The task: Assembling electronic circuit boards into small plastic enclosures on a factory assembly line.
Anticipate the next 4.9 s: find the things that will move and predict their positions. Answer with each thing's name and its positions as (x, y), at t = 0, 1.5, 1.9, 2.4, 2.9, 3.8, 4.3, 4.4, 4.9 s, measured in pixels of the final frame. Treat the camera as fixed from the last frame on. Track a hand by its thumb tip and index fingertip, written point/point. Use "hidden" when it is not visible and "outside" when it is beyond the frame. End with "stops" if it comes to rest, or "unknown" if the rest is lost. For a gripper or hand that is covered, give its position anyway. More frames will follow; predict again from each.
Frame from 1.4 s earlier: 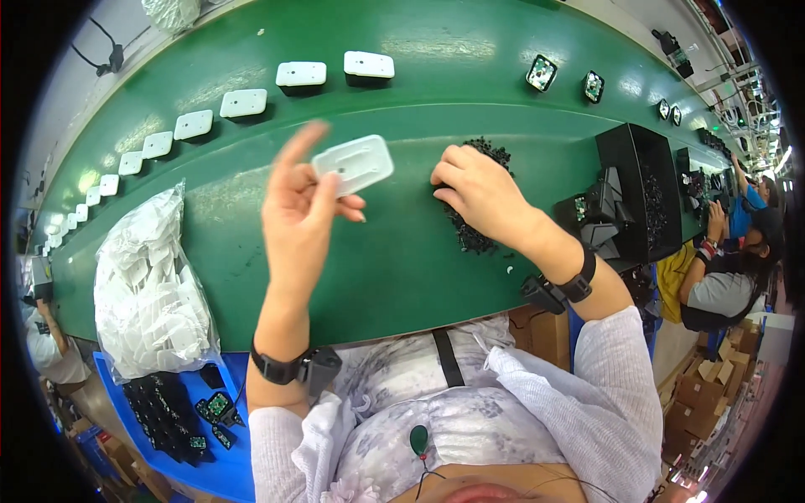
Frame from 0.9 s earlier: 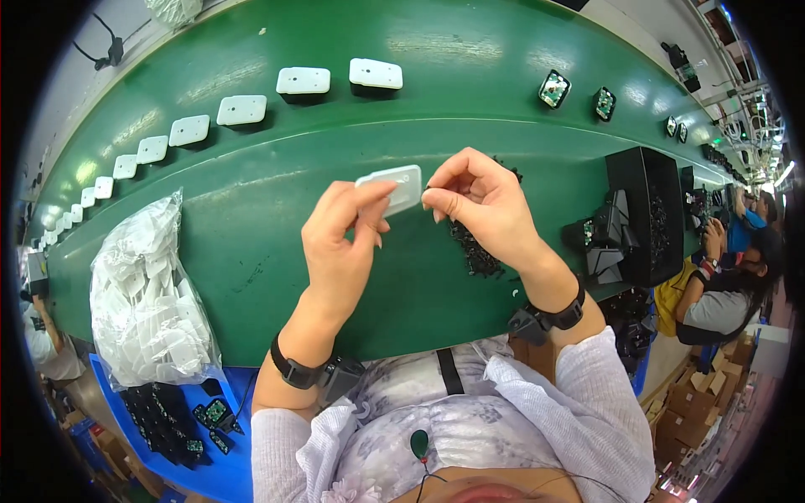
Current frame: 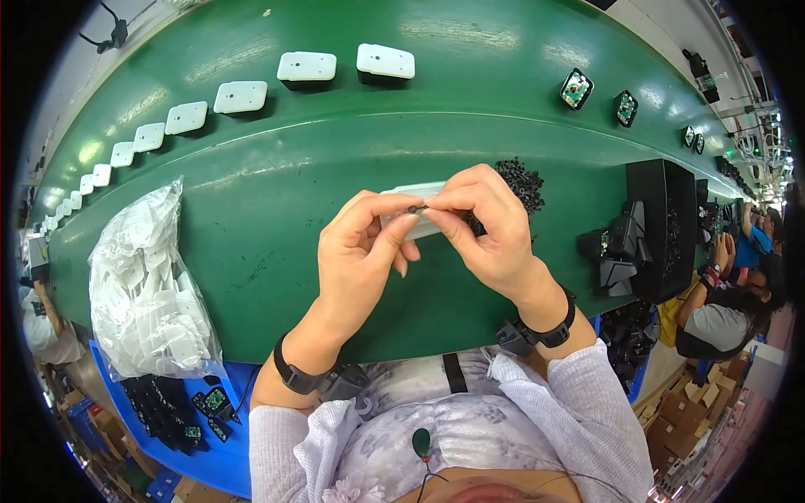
white plastic cover: (415, 207) (339, 205) (351, 201) (364, 221) (369, 211) (379, 192) (415, 200) (406, 200) (409, 116)
black enclosure with circuit board: hidden hidden (587, 219) (405, 191) (353, 238) (350, 194) (359, 212) (337, 222) (345, 120)
small black plastic button: (419, 209) (338, 200) (350, 210) (366, 224) hidden hidden hidden hidden hidden
left hand: (411, 219)/(419, 200) (319, 181)/(333, 176) (374, 219)/(337, 175) (345, 243)/(344, 198) (317, 251)/(343, 212) (363, 213)/(356, 188) (388, 225)/(401, 203) (380, 226)/(394, 201) (166, 245)/(159, 236)
right hand: (432, 211)/(438, 202) (543, 244)/(548, 197) (562, 216)/(571, 175) (433, 196)/(419, 166) (384, 239)/(357, 213) (389, 180)/(373, 152) (401, 204)/(406, 159) (393, 208)/(399, 159) (411, 100)/(411, 57)

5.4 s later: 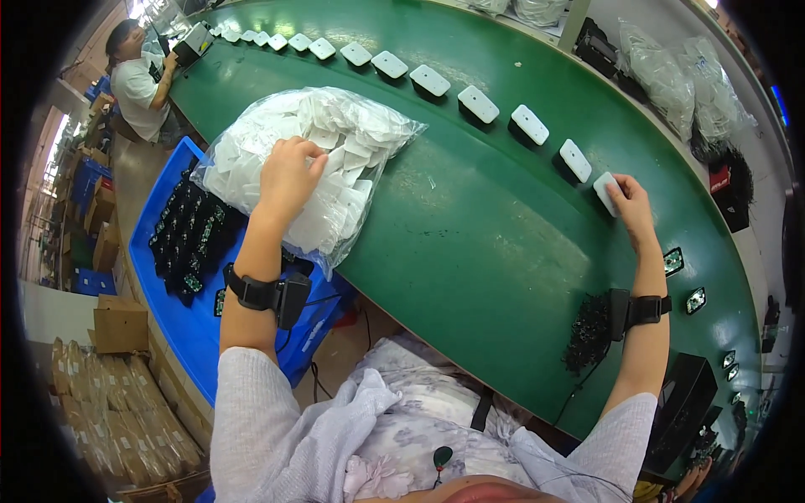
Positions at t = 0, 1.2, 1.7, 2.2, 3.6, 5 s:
white plastic cover: (608, 192) (583, 169) stops
white plastic cover: hidden (561, 277) (556, 265) (564, 264) (570, 253) (515, 237)
black enclosure with circuit board: (600, 201) (572, 177) stops
black enclosure with circuit board: (672, 262) (672, 262) (672, 262) (672, 262) (672, 262) (616, 257)
small black plastic button: hidden hidden (612, 290) (584, 264) (566, 258) (521, 235)
left hand: (325, 158)/(315, 156) (568, 267)/(563, 271) (559, 253)/(566, 247) (564, 262)/(573, 254) (564, 260)/(563, 257) (514, 250)/(529, 216)
right hand: (608, 184)/(609, 176) (611, 296)/(623, 286) (618, 296)/(625, 295) (589, 268)/(588, 258) (569, 266)/(574, 269) (618, 257)/(625, 240)

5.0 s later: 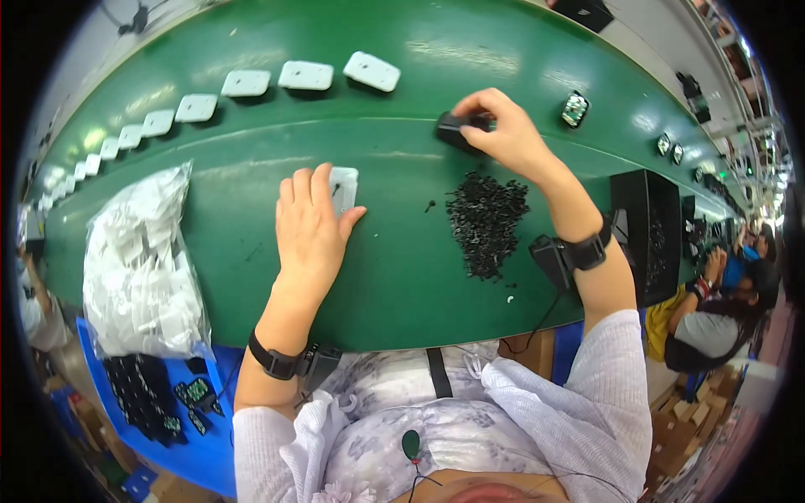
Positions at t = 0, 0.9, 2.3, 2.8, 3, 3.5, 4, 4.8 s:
white plastic cover: (341, 190) hidden (337, 180) (425, 81) (424, 75) (385, 70) stops
white plastic cover: hidden hidden hidden hidden hidden hidden (314, 163) (373, 176)
black enclosure with circuit board: (463, 131) (338, 207) (317, 151) (413, 92) (411, 88) (379, 87) stops
small black plastic button: hidden hidden hidden hidden hidden hidden (421, 208) (380, 189)
left hand: (344, 206)/(329, 165) (304, 231)/(327, 189) (331, 235)/(324, 214) (141, 244)/(131, 242) (148, 247)/(133, 250) (103, 274)/(104, 256) (301, 164)/(293, 133) (381, 197)/(376, 182)
right hand: (464, 130)/(461, 107) (357, 211)/(339, 193) (346, 167)/(351, 120) (429, 71)/(423, 56) (425, 67)/(421, 60) (436, 50)/(440, 40) (432, 206)/(428, 193) (392, 193)/(388, 181)

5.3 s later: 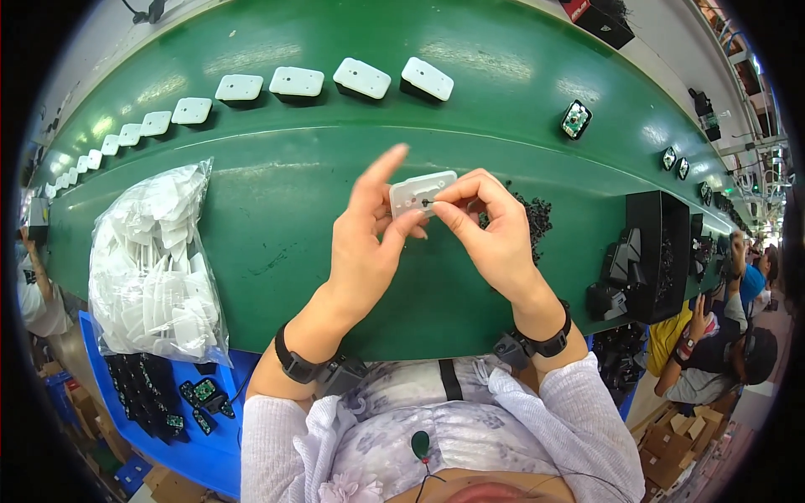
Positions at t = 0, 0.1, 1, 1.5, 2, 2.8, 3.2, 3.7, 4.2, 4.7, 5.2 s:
white plastic cover: (423, 196) (424, 193) (429, 210) (358, 203) (365, 212) hidden hidden (367, 236) (460, 138) (452, 97) (446, 94)
black enclosure with circuit board: (575, 119) (575, 119) (575, 119) (558, 130) (541, 139) (387, 227) (392, 221) (349, 202) (445, 107) (447, 113) (439, 110)
small black plastic button: (425, 202) (423, 201) (374, 197) (353, 195) (361, 205) hidden hidden hidden hidden hidden hidden
left hand: (419, 214)/(418, 181) (422, 207)/(409, 167) (406, 218)/(411, 206) (340, 171)/(349, 173) (369, 228)/(358, 185) (344, 241)/(368, 206) (366, 237)/(373, 199) (366, 246)/(374, 231) (204, 240)/(192, 237) (163, 232)/(154, 243) (113, 266)/(108, 255)
right hand: (438, 210)/(442, 204) (436, 207)/(441, 201) (430, 225)/(442, 214) (539, 82)/(569, 83) (538, 145)/(549, 121) (406, 233)/(387, 207) (405, 216)/(390, 189) (377, 224)/(371, 182) (467, 118)/(464, 84) (444, 93)/(437, 81) (480, 111)/(483, 100)

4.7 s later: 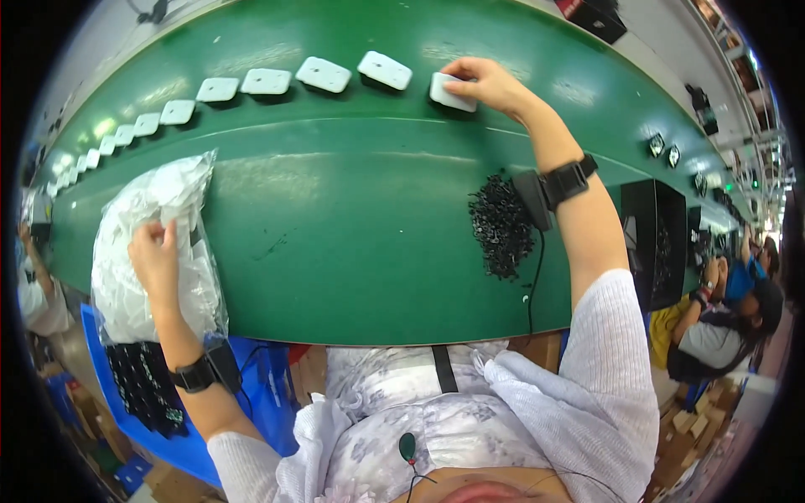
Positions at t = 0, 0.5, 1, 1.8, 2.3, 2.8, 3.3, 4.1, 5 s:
white plastic cover: (453, 91) (432, 85) stops
white plastic cover: hidden (138, 234) (405, 178) (425, 189) (439, 182) (438, 183) (452, 209) (379, 208) (393, 213)
black enclosure with circuit board: (448, 106) (425, 100) stops
black enclosure with circuit board: hidden hidden hidden hidden hidden hidden hidden (592, 224) (578, 206)
small black plastic button: hidden hidden hidden hidden (435, 191) (427, 193) (439, 210) hidden (397, 211)
left hand: (169, 222)/(160, 233) (120, 250)/(115, 240) (386, 178)/(389, 154) (419, 198)/(433, 182) (425, 195)/(429, 172) (426, 199)/(425, 194) (419, 206)/(431, 194) (379, 201)/(363, 172) (374, 232)/(377, 191)
right hand: (445, 88)/(438, 77) (479, 103)/(482, 93) (492, 165)/(501, 160) (442, 196)/(438, 170) (449, 199)/(456, 197) (436, 200)/(444, 198) (452, 220)/(468, 220) (585, 230)/(594, 201) (594, 212)/(589, 190)

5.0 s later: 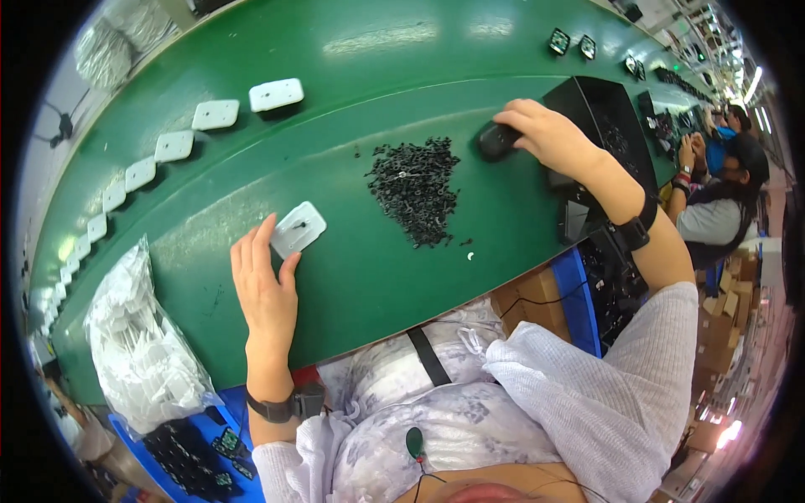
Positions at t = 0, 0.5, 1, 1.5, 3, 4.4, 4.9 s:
white plastic cover: (298, 229) (298, 238) hidden hidden (294, 206) hidden hidden
black enclosure with circuit board: (498, 140) (304, 221) (305, 235) (303, 237) (269, 203) (294, 255) (289, 259)
left hand: (291, 253)/(272, 216) (279, 258)/(270, 218) (276, 268)/(284, 225) (273, 267)/(284, 224) (301, 233)/(308, 221) (292, 279)/(281, 234) (292, 276)/(280, 237)
right hand: (520, 140)/(502, 118) (343, 225)/(308, 204) (334, 239)/(300, 220) (329, 240)/(297, 219) (283, 211)/(273, 171) (310, 225)/(287, 235) (307, 230)/(284, 240)

